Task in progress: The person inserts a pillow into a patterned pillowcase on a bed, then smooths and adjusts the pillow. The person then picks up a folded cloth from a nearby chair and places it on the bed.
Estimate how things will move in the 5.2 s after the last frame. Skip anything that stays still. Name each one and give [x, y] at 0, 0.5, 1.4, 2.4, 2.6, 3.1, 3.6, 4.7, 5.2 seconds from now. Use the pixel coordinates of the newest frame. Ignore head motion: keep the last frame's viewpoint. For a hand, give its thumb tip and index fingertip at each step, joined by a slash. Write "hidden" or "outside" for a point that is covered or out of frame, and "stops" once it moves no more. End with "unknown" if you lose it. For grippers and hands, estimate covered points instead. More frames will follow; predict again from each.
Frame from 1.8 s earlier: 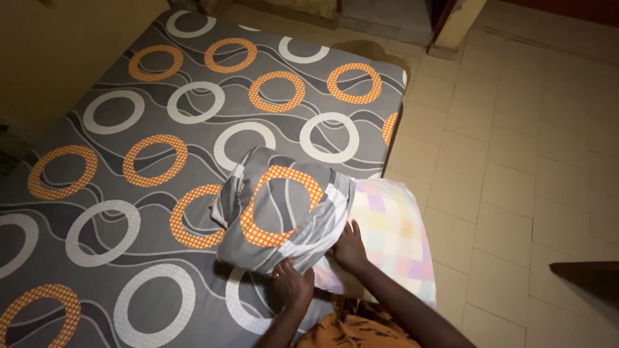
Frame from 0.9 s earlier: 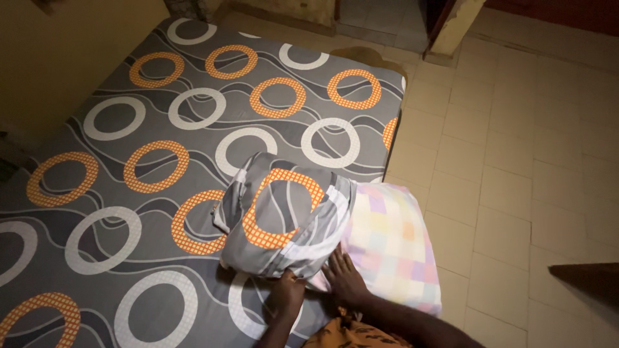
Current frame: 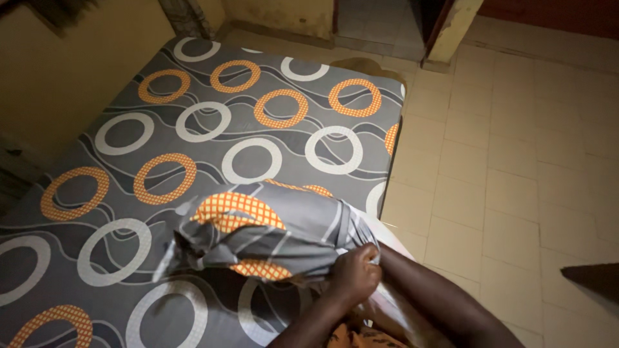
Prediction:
pastel checkered pillow: [389, 295] [362, 268] [407, 237] [348, 261] [356, 247] [372, 246] [375, 244] [361, 253] [371, 246]
gray pillowcase with orange and white rings: [266, 232] [283, 206] [296, 200] [268, 215] [267, 213] [274, 209] [275, 206] [280, 198] [287, 191]
left hand: [372, 269]/[377, 259] [307, 261]/[290, 252] [348, 260]/[343, 257] [283, 287]/[276, 277] [285, 290]/[280, 280] [307, 270]/[315, 262] [324, 259]/[328, 256] [295, 237]/[299, 237] [332, 224]/[333, 226]
right hand: [320, 229]/[317, 220] [326, 204]/[322, 197] [343, 232]/[345, 216] [342, 239]/[345, 223] [338, 295]/[334, 259] [329, 274]/[325, 264] [326, 225]/[326, 214] [375, 299]/[376, 255] [394, 258]/[381, 263]

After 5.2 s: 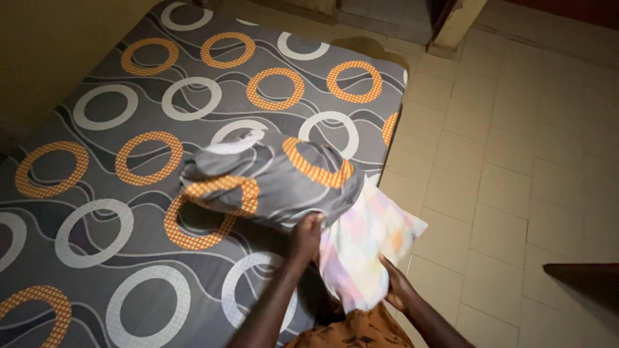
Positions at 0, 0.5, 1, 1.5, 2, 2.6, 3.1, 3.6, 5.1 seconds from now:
pastel checkered pillow: [360, 242] [340, 231] [335, 242] [334, 243] [342, 224] [363, 226] [359, 235] [355, 251] [355, 233]
gray pillowcase with orange and white rings: [276, 182] [211, 224] [214, 244] [216, 247] [220, 240] [239, 236] [239, 237] [236, 243] [277, 182]
left hand: [321, 218]/[322, 220] [330, 276]/[326, 281] [307, 238]/[297, 223] [304, 226]/[303, 225] [316, 197]/[316, 193] [342, 266]/[344, 265] [334, 237]/[325, 232] [299, 203]/[298, 203] [320, 279]/[315, 280]
right hand: [382, 254]/[369, 258] [350, 247]/[358, 238] [348, 275]/[362, 241] [352, 241]/[356, 242] [356, 229]/[352, 209] [394, 248]/[392, 220] [387, 240]/[388, 228] [386, 263]/[382, 237] [325, 297]/[318, 266]

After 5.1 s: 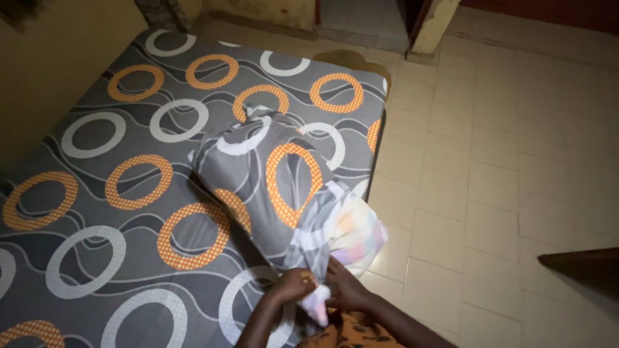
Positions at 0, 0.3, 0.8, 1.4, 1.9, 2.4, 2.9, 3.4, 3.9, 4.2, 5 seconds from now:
pastel checkered pillow: [350, 237] [339, 244] [363, 241] [355, 261] [330, 271] [328, 272] [321, 294] [315, 313] [295, 307] [349, 266] hidden
gray pillowcase with orange and white rings: [271, 191] [260, 193] [269, 201] [267, 207] [250, 202] [248, 210] [265, 213] [280, 207] [279, 199] [288, 191] [288, 195]
left hand: [319, 285]/[314, 286] [308, 264]/[303, 246] [339, 259]/[341, 254] [334, 289]/[328, 288] [315, 241]/[309, 226] [323, 232]/[322, 226] [362, 263]/[361, 249] [290, 310]/[277, 290] [268, 289]/[267, 282] [302, 269]/[301, 260] [333, 283]/[328, 279]
right hand: [326, 302]/[317, 272] [330, 279]/[327, 263] [324, 292]/[324, 271] [371, 240]/[380, 242] [340, 268]/[344, 244] [320, 299]/[320, 261] [330, 249]/[328, 246] [350, 276]/[348, 275] [305, 316]/[292, 301] [315, 305]/[302, 270] [314, 263]/[320, 245]

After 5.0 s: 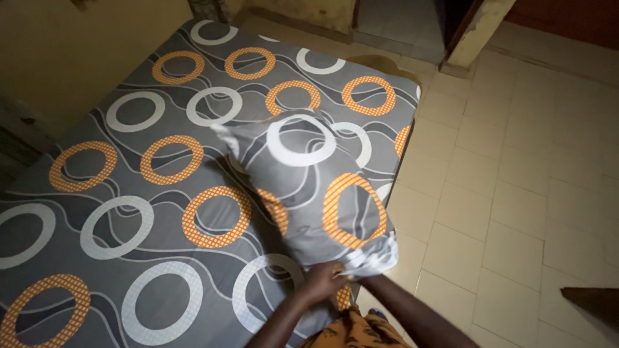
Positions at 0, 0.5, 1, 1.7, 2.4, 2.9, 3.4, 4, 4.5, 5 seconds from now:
gray pillowcase with orange and white rings: [314, 189] [302, 204] [308, 194] [318, 192] [316, 184] [320, 184] [315, 193] [306, 199] [309, 192] [307, 193]
left hand: [351, 278]/[346, 275] [304, 318]/[294, 297] [312, 300]/[315, 289] [325, 298]/[334, 283] [313, 265]/[304, 271] [325, 273]/[317, 278] [320, 297]/[319, 299] [334, 296]/[323, 271] [330, 259]/[329, 256] [334, 276]/[333, 271]
right hand: [331, 259]/[339, 242] [332, 308]/[324, 284] [325, 271]/[328, 249] [326, 286]/[324, 264] [335, 243]/[340, 227] [319, 268]/[319, 252] [317, 287]/[315, 273] [328, 308]/[326, 300] [327, 283]/[322, 271] [315, 295]/[313, 285]

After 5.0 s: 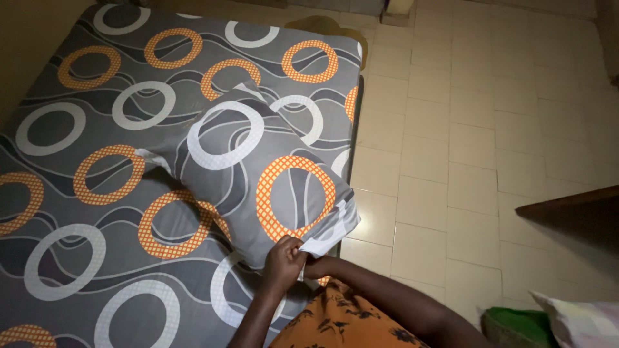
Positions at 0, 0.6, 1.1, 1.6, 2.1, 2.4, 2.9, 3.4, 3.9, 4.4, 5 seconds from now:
gray pillowcase with orange and white rings: [261, 176] [257, 172] [256, 170] [252, 173] [256, 175] [257, 174] [256, 167] [252, 178] [240, 191] [242, 190] [245, 183]
left hand: [303, 252]/[301, 248] [318, 270]/[320, 265] [286, 253]/[283, 249] [277, 260]/[273, 257] [305, 275]/[300, 268] [298, 266]/[294, 260] [288, 253]/[283, 248] [265, 284]/[259, 283] [236, 304]/[233, 310] [220, 289]/[213, 293] [237, 289]/[236, 291]
right hand: [294, 272]/[290, 264] [290, 231]/[287, 219] [287, 230]/[284, 223] [280, 235]/[276, 231] [289, 245]/[285, 243] [308, 247]/[305, 249] [335, 223]/[332, 204] [350, 202]/[348, 195] [339, 214]/[337, 208] [342, 222]/[343, 217] [347, 204]/[346, 202]

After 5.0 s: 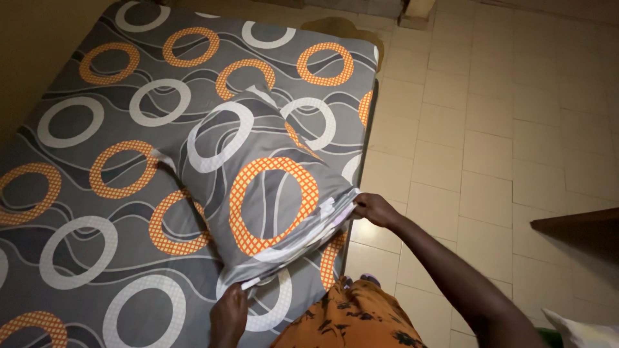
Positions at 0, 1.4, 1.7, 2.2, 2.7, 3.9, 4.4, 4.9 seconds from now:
gray pillowcase with orange and white rings: [255, 184] [258, 187] [258, 187] [261, 187] [256, 193] [277, 182] [289, 169] [285, 167]
left hand: [243, 289]/[242, 290] [332, 252]/[323, 228] [339, 255]/[339, 241] [333, 264]/[333, 255] [280, 273]/[284, 289] [276, 270]/[276, 250] [313, 249]/[319, 234] [320, 250]/[325, 232]
right hand: [356, 210]/[355, 207] [354, 211]/[352, 214] [362, 212]/[363, 222] [360, 225]/[357, 224] [355, 229]/[348, 220] [349, 243]/[340, 245] [355, 245]/[350, 247] [333, 247]/[333, 235]

